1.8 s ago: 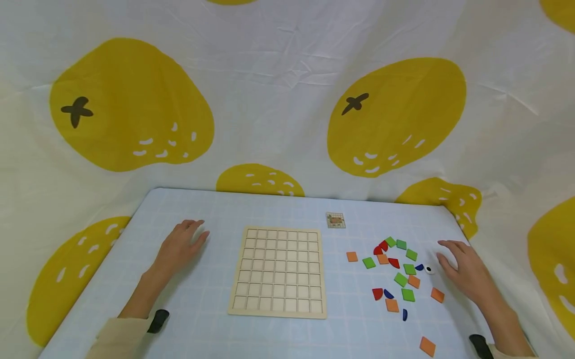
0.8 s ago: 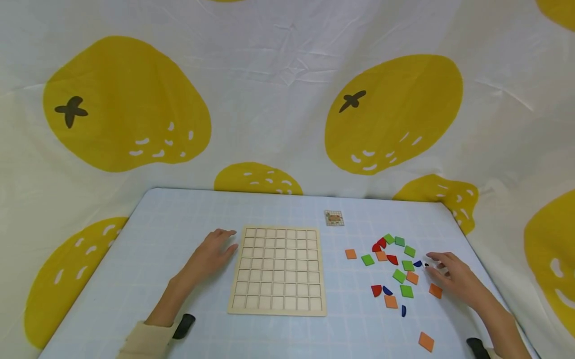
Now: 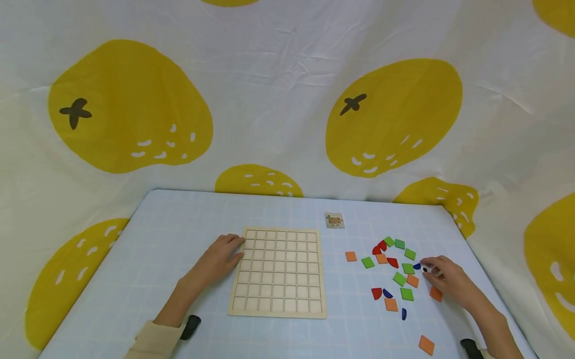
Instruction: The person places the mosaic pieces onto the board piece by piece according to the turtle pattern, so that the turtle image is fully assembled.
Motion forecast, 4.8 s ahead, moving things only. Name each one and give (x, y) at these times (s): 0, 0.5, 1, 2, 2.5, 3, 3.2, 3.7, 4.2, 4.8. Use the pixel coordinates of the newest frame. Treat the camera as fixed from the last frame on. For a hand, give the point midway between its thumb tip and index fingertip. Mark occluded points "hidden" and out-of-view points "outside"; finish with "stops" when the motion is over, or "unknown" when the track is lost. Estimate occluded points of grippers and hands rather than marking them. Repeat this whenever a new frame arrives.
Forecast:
white eye tile: (427, 268) (425, 268) (421, 264) (383, 246) (367, 240) (347, 236) (340, 234) (320, 230) (297, 230) (269, 234)
right hand: (424, 274) (425, 274) (422, 266) (387, 246) (369, 241) (347, 235) (340, 234) (320, 229) (295, 228) (267, 233)

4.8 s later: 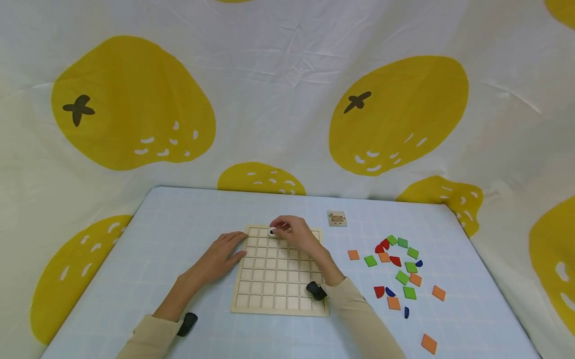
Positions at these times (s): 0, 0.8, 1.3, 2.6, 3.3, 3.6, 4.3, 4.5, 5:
white eye tile: (272, 232) (255, 239) stops
right hand: (270, 231) (252, 237) (248, 240) (274, 240) (307, 241) (320, 244) (355, 252) (359, 255) (367, 263)

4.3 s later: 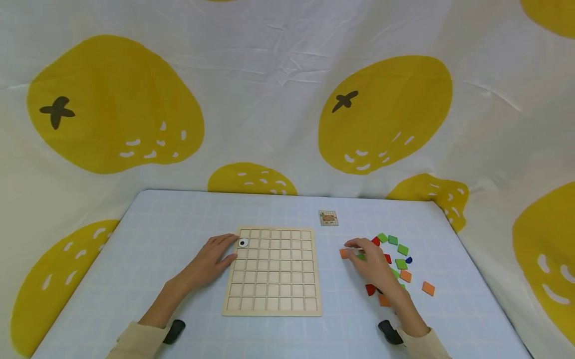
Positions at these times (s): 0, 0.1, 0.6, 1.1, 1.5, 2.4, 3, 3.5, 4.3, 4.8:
green square tile: (362, 257) (362, 257) (362, 260) (362, 260) (356, 259) (320, 243) (285, 241) (262, 244) (243, 252) (241, 252)
right hand: (345, 251) (350, 254) (358, 261) (357, 262) (355, 259) (320, 245) (284, 242) (262, 245) (242, 252) (240, 252)

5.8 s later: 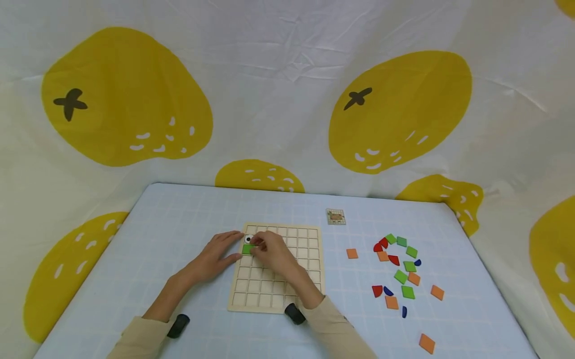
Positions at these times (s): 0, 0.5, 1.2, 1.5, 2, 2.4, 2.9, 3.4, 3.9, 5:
red quarter-circle tile: (377, 290) (377, 290) (377, 290) (377, 290) (377, 290) (377, 290) (379, 290) (372, 286) (356, 270) (314, 245)
right hand: (248, 248) (270, 250) (307, 257) (324, 261) (353, 270) (368, 284) (372, 293) (366, 287) (353, 274) (312, 248)

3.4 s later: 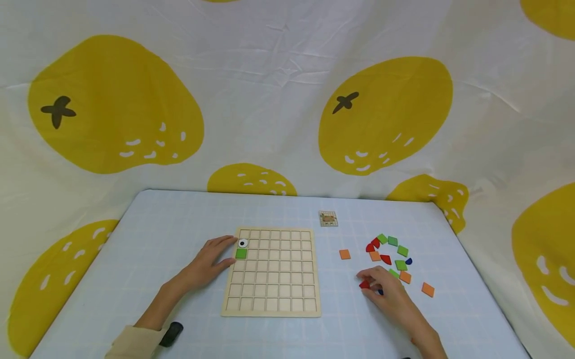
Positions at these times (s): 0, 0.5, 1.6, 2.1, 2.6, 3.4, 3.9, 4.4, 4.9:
red quarter-circle tile: (365, 285) (349, 270) (307, 247) (286, 242) (268, 240) (252, 240) stops
right hand: (359, 287) (346, 274) (305, 249) (284, 245) (265, 242) (249, 241) (249, 243) (250, 243) (264, 242)

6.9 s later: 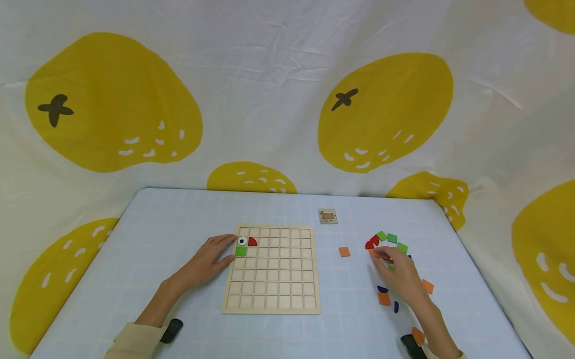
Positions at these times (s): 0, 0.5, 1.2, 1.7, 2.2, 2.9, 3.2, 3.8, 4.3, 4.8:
green square tile: (391, 267) (393, 272) (382, 266) (359, 256) (335, 247) (302, 241) (287, 240) (264, 243) (252, 249) (250, 250)
right hand: (375, 258) (387, 273) (383, 269) (360, 257) (334, 248) (302, 241) (288, 241) (265, 245) (252, 249) (251, 251)

